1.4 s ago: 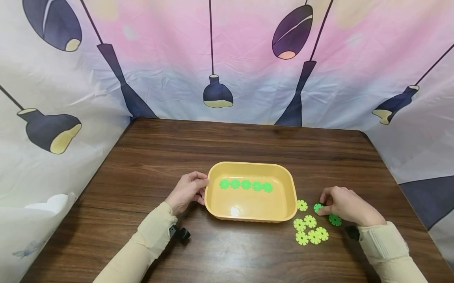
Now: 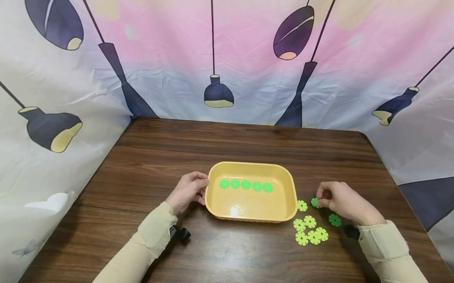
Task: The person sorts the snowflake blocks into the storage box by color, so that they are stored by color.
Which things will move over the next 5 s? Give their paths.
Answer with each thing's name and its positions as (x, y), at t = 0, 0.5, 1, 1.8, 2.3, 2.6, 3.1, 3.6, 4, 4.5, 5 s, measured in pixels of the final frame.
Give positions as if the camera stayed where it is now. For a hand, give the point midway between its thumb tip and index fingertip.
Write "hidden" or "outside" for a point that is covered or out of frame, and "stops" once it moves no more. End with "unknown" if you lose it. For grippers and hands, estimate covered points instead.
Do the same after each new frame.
green snowflake block: (315, 202) (308, 180) (290, 178) hidden hidden hidden hidden (274, 189) stops
right hand: (313, 202) (305, 183) (287, 182) (274, 185) (277, 186) (274, 187) (276, 192) (274, 193) stops

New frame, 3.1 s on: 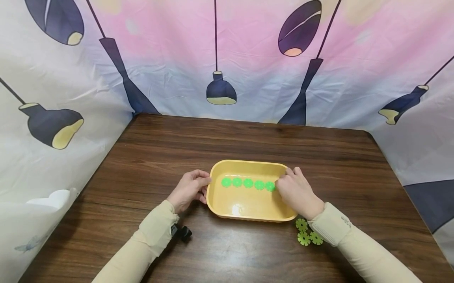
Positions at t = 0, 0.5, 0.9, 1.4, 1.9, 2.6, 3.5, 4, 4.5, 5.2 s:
right hand: (278, 191) (277, 193) (277, 194) (270, 194) (274, 194) (276, 187) (318, 193) (329, 210) (329, 221) (332, 224)

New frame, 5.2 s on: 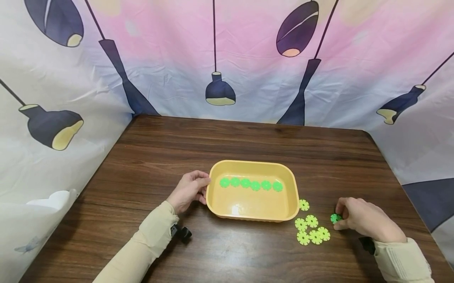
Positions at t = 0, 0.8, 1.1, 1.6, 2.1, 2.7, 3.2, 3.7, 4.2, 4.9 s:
green snowflake block: (336, 219) (335, 217) (333, 215) (324, 202) (296, 176) (246, 177) (231, 187) (226, 193) (224, 193) (222, 196)
right hand: (330, 223) (329, 221) (329, 220) (320, 204) (293, 177) (243, 177) (227, 184) (222, 190) (220, 191) (218, 191)

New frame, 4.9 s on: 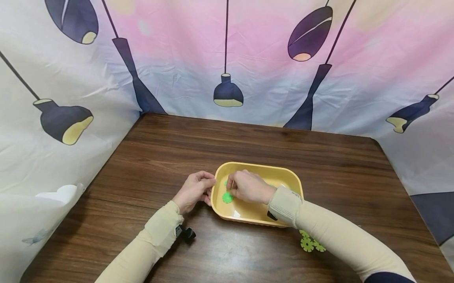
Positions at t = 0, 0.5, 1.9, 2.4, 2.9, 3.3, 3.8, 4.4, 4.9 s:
right hand: (224, 193) (231, 183) (319, 193) (300, 210) (300, 212) stops

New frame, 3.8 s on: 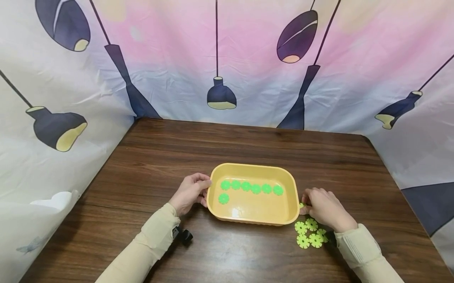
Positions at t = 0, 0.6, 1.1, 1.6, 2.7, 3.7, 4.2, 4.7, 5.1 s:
yellow snowflake block: (302, 206) (303, 205) (302, 206) (303, 208) (299, 185) (248, 196) (233, 208) (229, 210) (225, 210)
right hand: (297, 209) (297, 209) (298, 209) (299, 209) (298, 185) (246, 197) (229, 205) (225, 206) (221, 207)

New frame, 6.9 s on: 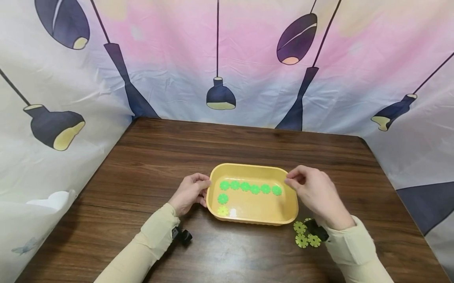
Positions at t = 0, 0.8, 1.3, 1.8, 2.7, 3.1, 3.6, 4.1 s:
yellow snowflake block: (299, 227) (299, 227) (299, 227) (301, 225) (300, 218) stops
right hand: (281, 180) (303, 210) (297, 218) (296, 219) stops

